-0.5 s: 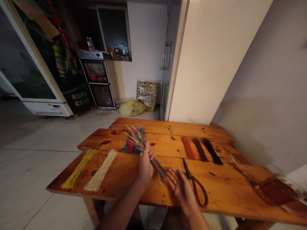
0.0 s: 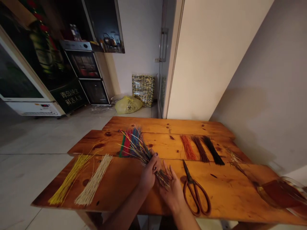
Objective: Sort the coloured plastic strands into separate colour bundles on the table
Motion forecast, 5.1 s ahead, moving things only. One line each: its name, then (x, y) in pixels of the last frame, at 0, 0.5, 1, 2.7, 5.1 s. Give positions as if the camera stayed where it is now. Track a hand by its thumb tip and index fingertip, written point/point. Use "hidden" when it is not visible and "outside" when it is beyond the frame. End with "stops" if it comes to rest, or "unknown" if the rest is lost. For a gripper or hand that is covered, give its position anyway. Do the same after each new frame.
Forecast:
mixed-colour strand bundle: (149, 158) (154, 150) (147, 141) (148, 147) (158, 151)
left hand: (158, 153)/(153, 161) (163, 148)/(160, 151) (161, 143)/(159, 150) unknown

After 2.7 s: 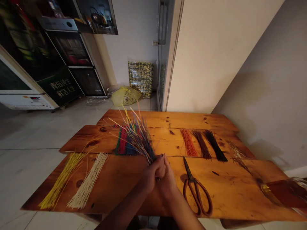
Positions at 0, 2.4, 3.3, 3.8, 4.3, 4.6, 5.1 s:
mixed-colour strand bundle: (145, 147) (156, 154) (162, 149) (157, 155) (153, 157) (156, 155) (160, 159)

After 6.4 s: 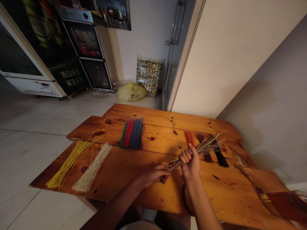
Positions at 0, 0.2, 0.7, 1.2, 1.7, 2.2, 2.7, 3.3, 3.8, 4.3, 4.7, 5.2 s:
mixed-colour strand bundle: (191, 156) (202, 153) (197, 150) (201, 154) (201, 151) (201, 150) (200, 154) (165, 164) (163, 161) (159, 161) (158, 162) (159, 159)
left hand: (171, 173)/(169, 173) (161, 151)/(168, 153) (163, 150)/(169, 148) unknown
right hand: (190, 145)/(192, 156) (189, 146)/(190, 157) (179, 147)/(179, 159) (167, 154)/(172, 162) (176, 151)/(177, 166) (174, 153)/(176, 168) (173, 155)/(173, 171) (160, 174)/(162, 184) (166, 170)/(165, 180) (159, 179)/(160, 189) (173, 173)/(160, 180) (164, 166)/(160, 173)

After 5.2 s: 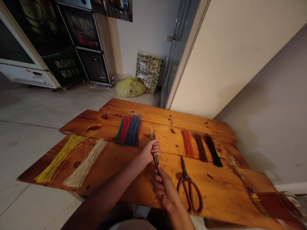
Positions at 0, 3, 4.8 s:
mixed-colour strand bundle: (155, 157) hidden (148, 133)
left hand: (160, 140)/(154, 145) (133, 165)/(137, 169) (127, 127)/(128, 128)

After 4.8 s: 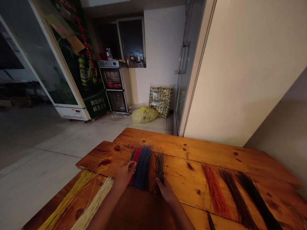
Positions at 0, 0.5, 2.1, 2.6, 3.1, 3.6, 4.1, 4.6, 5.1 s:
mixed-colour strand bundle: (160, 170) (155, 170) (152, 169) stops
left hand: (135, 164)/(137, 165) (131, 177)/(129, 175) (129, 190)/(136, 182) (131, 190)/(139, 180) (130, 190)/(138, 181) (130, 190)/(137, 181) stops
right hand: (155, 177)/(156, 177) (158, 175)/(160, 173) (143, 173)/(147, 176) (143, 172)/(146, 177) (140, 179)/(144, 179) (143, 175)/(144, 176) (142, 176)/(143, 176) (141, 178)/(141, 177) (142, 175)/(143, 178)

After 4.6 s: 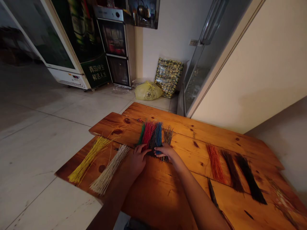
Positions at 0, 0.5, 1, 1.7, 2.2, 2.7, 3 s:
blue strand bundle: (158, 138) (158, 138) (159, 136) (161, 137) (163, 134) (188, 123) (215, 111)
left hand: (142, 158)/(151, 150) (143, 158)/(152, 151) (152, 155)/(156, 152) (157, 152)/(160, 148) (159, 147)/(160, 140) stops
right hand: (155, 149)/(154, 148) (155, 146)/(155, 149) (155, 146)/(155, 148) (158, 144)/(157, 147) (163, 141)/(161, 144) unknown

